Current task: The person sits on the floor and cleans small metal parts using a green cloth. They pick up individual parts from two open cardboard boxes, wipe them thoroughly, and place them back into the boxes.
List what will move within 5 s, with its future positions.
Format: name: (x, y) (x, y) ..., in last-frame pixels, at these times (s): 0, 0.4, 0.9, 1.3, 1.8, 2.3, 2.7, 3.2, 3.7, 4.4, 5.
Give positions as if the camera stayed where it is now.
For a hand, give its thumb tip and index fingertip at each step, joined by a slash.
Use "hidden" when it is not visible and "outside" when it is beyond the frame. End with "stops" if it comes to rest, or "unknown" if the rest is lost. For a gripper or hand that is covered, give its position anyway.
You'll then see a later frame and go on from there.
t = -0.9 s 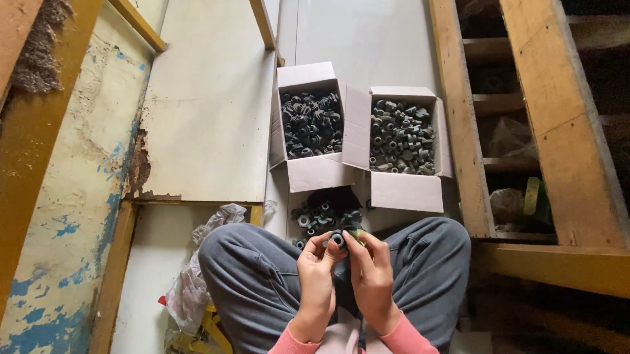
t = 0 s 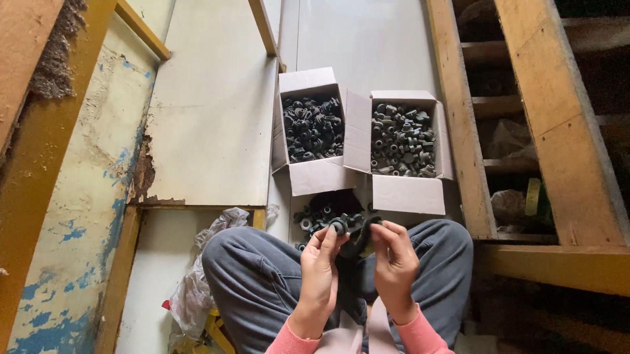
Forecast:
small gray metal part: (339, 227) (334, 226) (351, 235) (349, 235) (349, 241) (346, 238) (341, 238) (344, 240) (344, 243) (344, 241) (339, 243)
dirty green cloth: (360, 239) (347, 243) (358, 232) (360, 242) (367, 247) (357, 254) (363, 237) (353, 235) (355, 239) (366, 237) (360, 263)
left hand: (333, 230)/(333, 227) (333, 231)/(330, 224) (355, 243)/(352, 232) (350, 241)/(351, 230) (349, 245)/(354, 236) (342, 245)/(324, 220) (343, 250)/(333, 229) (345, 250)/(341, 227) (345, 250)/(339, 232) (342, 244)/(340, 230) (340, 250)/(330, 237)
right hand: (378, 235)/(372, 229) (346, 238)/(347, 232) (364, 235)/(369, 232) (363, 239)/(365, 226) (386, 228)/(376, 228) (360, 243)/(361, 241) (377, 240)/(380, 234) (357, 242)/(362, 233) (359, 252)/(367, 250) (365, 246)/(367, 246) (353, 263)/(357, 259)

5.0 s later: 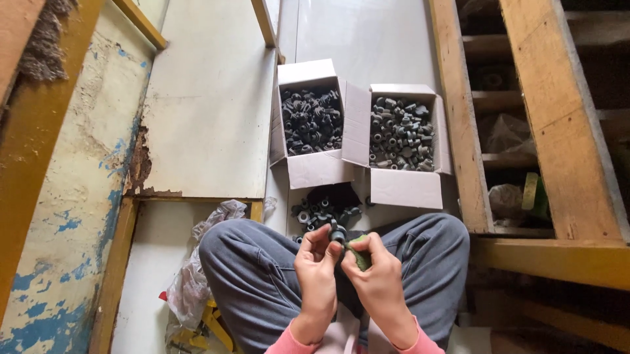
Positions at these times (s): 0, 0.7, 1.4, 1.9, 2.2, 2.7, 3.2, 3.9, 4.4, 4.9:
small gray metal part: (338, 235) (338, 234) (344, 240) (338, 229) (340, 238) (339, 227) (337, 230) (346, 223) (349, 224) (340, 224)
left hand: (338, 243)/(328, 229) (339, 243)/(328, 231) (349, 244)/(350, 227) (341, 238)/(333, 225) (344, 243)/(336, 216) (337, 233)/(330, 227) (342, 239)/(331, 222) (347, 232)/(337, 219) (351, 234)/(341, 224) (339, 232)/(332, 220)
right hand: (351, 255)/(356, 252) (348, 247)/(354, 246) (354, 241)/(352, 234) (352, 237)/(349, 232) (351, 240)/(344, 236) (349, 236)/(347, 230) (351, 232)/(344, 228) (360, 231)/(358, 227) (368, 225)/(365, 223) (351, 233)/(346, 229)

